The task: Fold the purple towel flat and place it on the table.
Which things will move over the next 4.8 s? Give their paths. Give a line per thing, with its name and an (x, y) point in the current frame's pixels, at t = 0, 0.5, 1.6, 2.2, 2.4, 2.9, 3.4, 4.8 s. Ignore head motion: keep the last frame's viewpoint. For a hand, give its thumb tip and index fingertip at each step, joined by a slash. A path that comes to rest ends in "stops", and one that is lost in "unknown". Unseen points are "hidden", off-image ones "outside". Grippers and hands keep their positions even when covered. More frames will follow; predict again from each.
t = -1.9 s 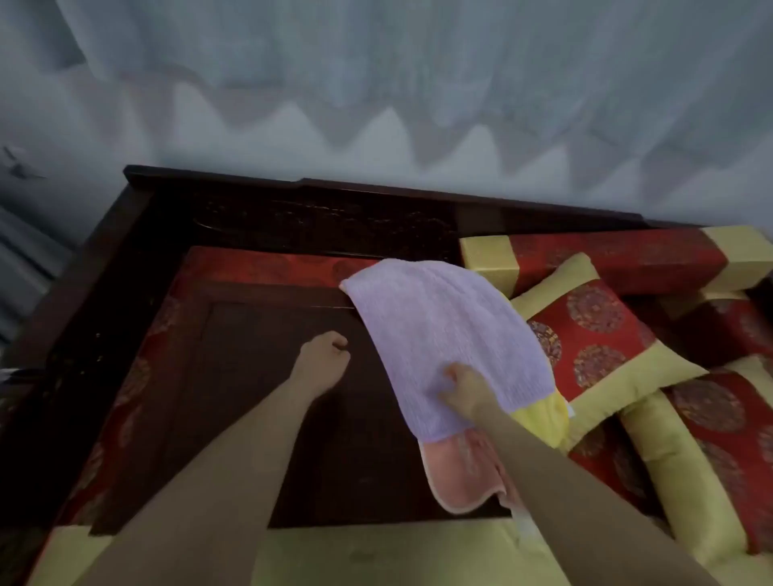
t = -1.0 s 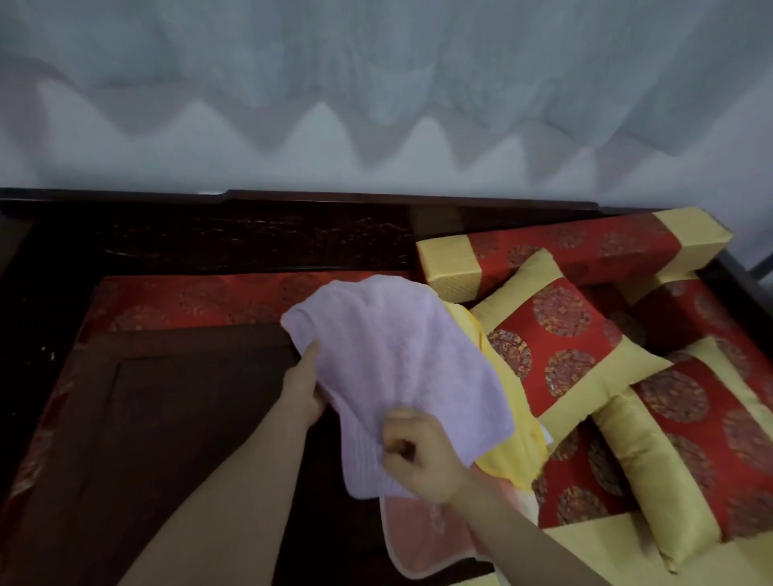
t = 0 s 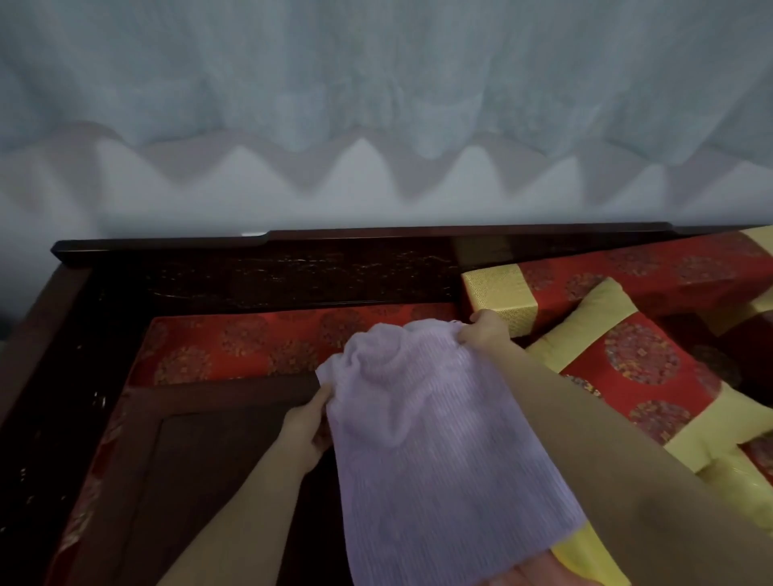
purple towel: (441, 453) (365, 327) outside (209, 556) (220, 584) outside outside outside
left hand: (338, 380)/(345, 399) (169, 262)/(183, 253) (182, 437)/(188, 436) (183, 422)/(195, 431) (182, 482)/(178, 491) (204, 514)/(199, 498) outside/(34, 221) (165, 524)/(161, 530)
right hand: (460, 330)/(473, 322) (519, 233)/(545, 222) (368, 436)/(371, 442) (376, 433)/(371, 427) (398, 472)/(399, 474) (382, 469)/(387, 461) (371, 209)/(377, 194) (375, 478)/(376, 479)

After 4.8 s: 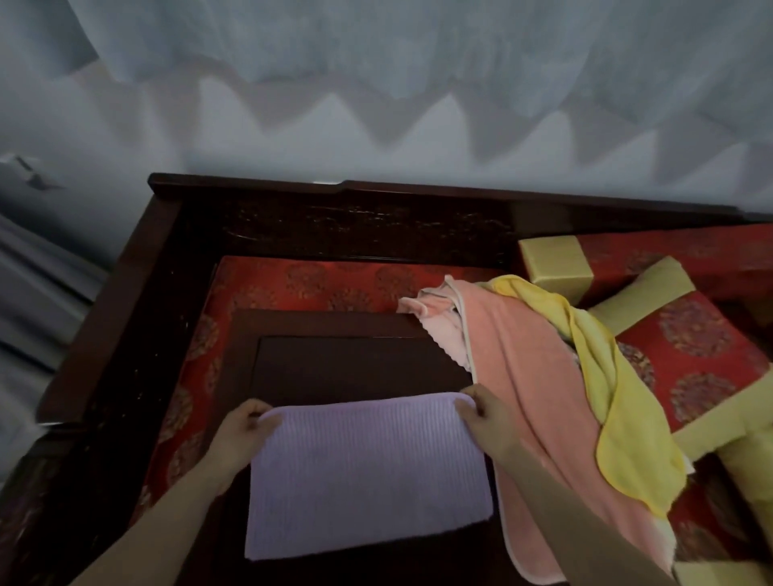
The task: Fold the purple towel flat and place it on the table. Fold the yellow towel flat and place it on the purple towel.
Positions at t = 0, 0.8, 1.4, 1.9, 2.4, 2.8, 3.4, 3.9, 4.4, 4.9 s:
purple towel: (368, 474) (344, 355) (394, 401) stops
yellow towel: (616, 393) (616, 393) (590, 375) (586, 326) (464, 402) (411, 400) (421, 395) (405, 371) (458, 394) (511, 414)
left hand: (281, 417)/(277, 422) (295, 416)/(284, 357) (469, 360)/(464, 345) (529, 286)/(533, 315) (355, 373)/(352, 332) (199, 383)/(217, 341) (268, 332)/(276, 330) (214, 331)/(173, 308) (383, 371)/(389, 338) (440, 355)/(448, 346)
right hand: (456, 402)/(457, 403) (368, 421)/(377, 354) (567, 307)/(567, 309) (526, 379)/(515, 351) (509, 543)/(510, 463) (551, 402)/(539, 388) (520, 479)/(529, 463) (618, 447)/(610, 429) (557, 472)/(560, 422) (620, 507)/(594, 499)

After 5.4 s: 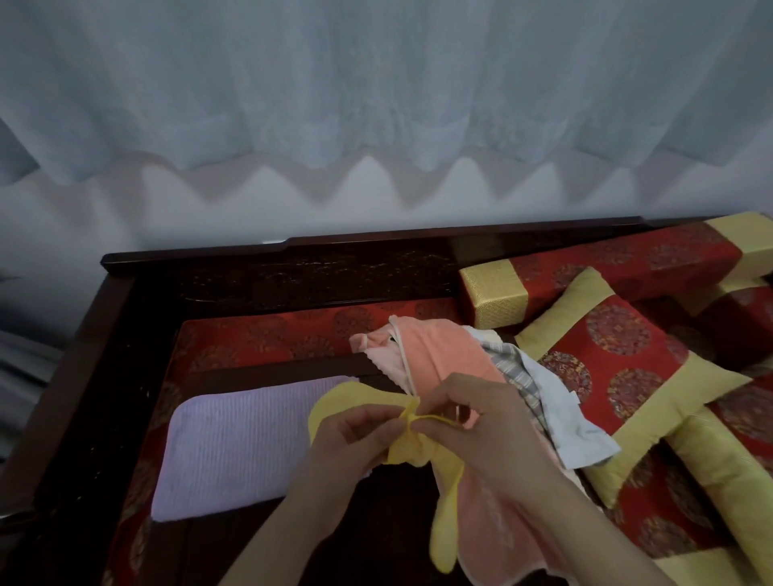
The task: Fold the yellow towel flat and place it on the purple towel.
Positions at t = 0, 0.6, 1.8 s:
yellow towel: (405, 441) (381, 448) (328, 456)
left hand: (405, 428)/(412, 415) (332, 432)/(330, 421) (230, 502)/(230, 497)
right hand: (412, 423)/(419, 415) (399, 517)/(400, 475) (390, 459)/(378, 442)

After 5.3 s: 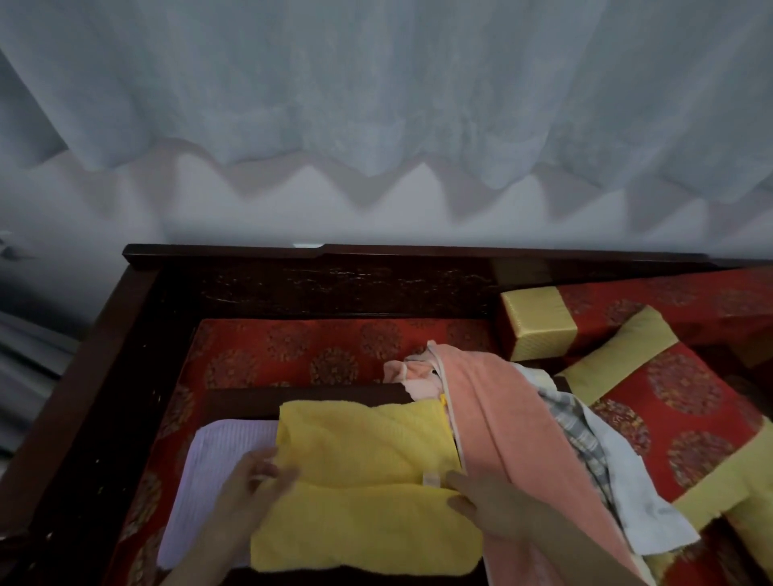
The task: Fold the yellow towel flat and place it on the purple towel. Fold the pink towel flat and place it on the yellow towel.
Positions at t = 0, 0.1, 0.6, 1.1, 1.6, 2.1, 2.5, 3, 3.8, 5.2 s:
yellow towel: (366, 487) (368, 491) (382, 289) (379, 550) (368, 510) (365, 500) (360, 493) (288, 481) (259, 488) (259, 488)
left hand: (294, 467)/(281, 449) (307, 546)/(310, 480) (188, 356)/(204, 305) outside/(274, 568) (295, 446)/(288, 464) (282, 456)/(276, 445) (262, 454)/(268, 446) (208, 426)/(202, 433) (404, 434)/(406, 429) unknown
right hand: (439, 492)/(426, 475) (447, 483)/(437, 481) (549, 265)/(566, 274) (497, 546)/(503, 551) (439, 461)/(437, 457) (451, 459)/(457, 436) (442, 447)/(440, 429) (381, 432)/(387, 430) (569, 432)/(571, 418) unknown

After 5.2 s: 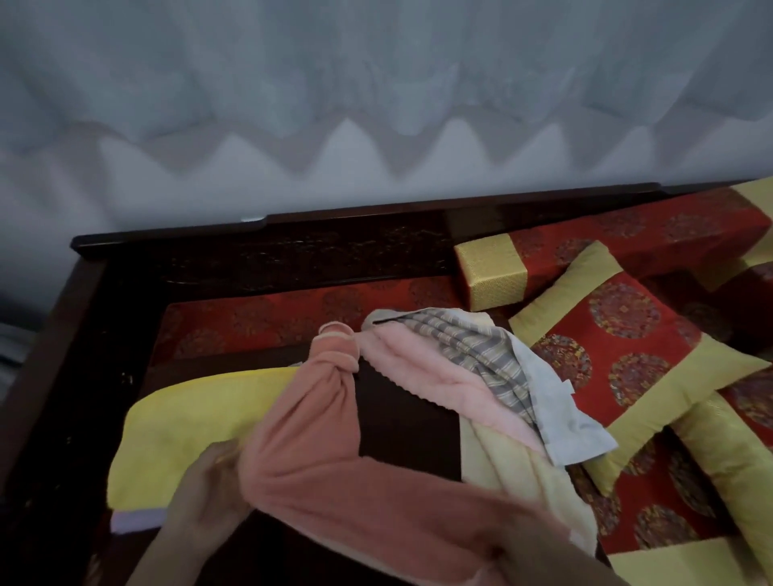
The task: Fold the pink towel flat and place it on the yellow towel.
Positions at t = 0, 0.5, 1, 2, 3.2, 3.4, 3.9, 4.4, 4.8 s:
salmon pink towel with white trim: hidden (360, 498) (381, 497) (351, 505) (262, 500) (262, 491) (258, 477) (189, 327) (166, 188)

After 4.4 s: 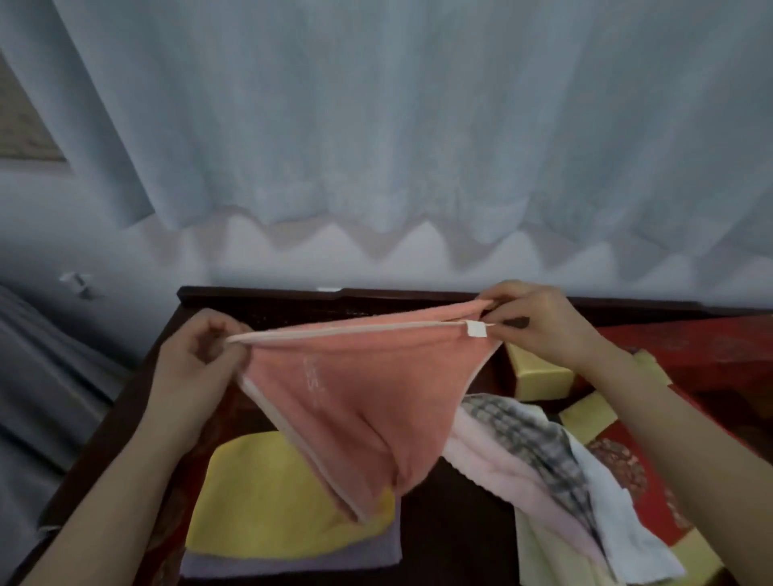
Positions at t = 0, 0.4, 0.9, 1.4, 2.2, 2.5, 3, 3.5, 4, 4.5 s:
salmon pink towel with white trim: (368, 393) (399, 302) (434, 355) (476, 533) (466, 530) (461, 526) (470, 518) (478, 513) (415, 474) (277, 528)
left hand: (252, 353)/(255, 345) (274, 248)/(287, 242) (324, 248)/(328, 252) (353, 561)/(372, 570) (426, 467)/(417, 468) (428, 459)/(421, 473) (408, 452)/(406, 458) (416, 456)/(409, 460) (319, 419)/(309, 428) (175, 491)/(172, 498)
right hand: (488, 330)/(483, 328) (568, 251)/(573, 236) (571, 268)/(570, 273) outside (512, 478)/(509, 466) (502, 465)/(498, 462) (550, 476)/(542, 472) (570, 484)/(566, 473) (533, 435)/(529, 434) (373, 449)/(376, 456)

